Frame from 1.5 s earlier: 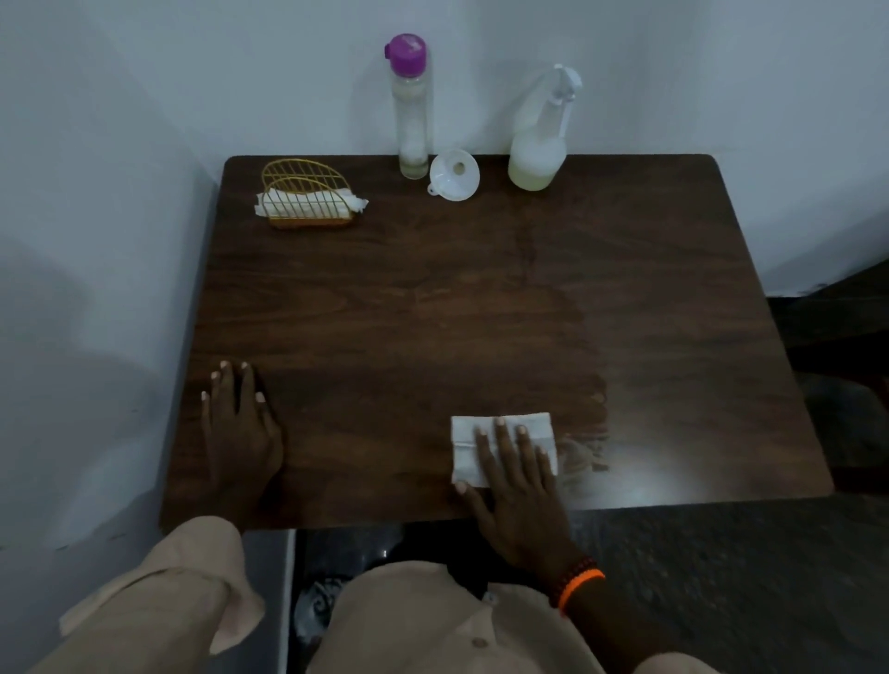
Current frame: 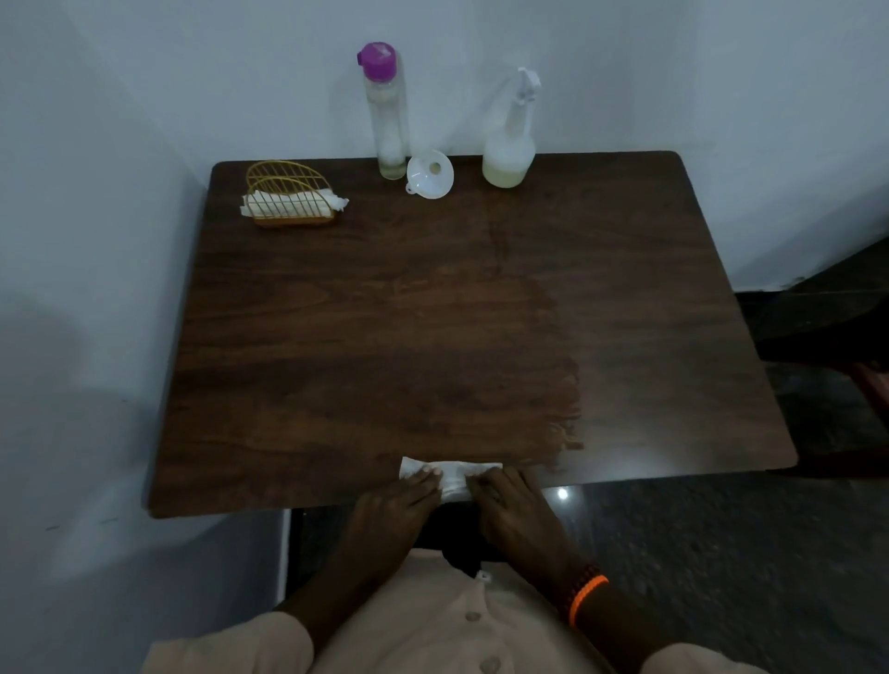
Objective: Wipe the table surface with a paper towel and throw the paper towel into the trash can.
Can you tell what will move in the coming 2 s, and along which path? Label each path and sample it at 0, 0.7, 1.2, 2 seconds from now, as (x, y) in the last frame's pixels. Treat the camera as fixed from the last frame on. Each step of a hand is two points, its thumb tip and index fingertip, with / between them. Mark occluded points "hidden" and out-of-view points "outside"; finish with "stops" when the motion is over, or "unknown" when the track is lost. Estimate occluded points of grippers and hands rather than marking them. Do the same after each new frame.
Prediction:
folded white paper towel: (453, 478) (486, 496) (634, 457) (812, 301)
left hand: (425, 518)/(439, 496) (463, 476)/(471, 472) (611, 450)/(615, 426) (784, 285)/(794, 274)
right hand: (477, 519)/(472, 485) (520, 498)/(513, 496) (666, 466)/(672, 468) (843, 321)/(849, 320)

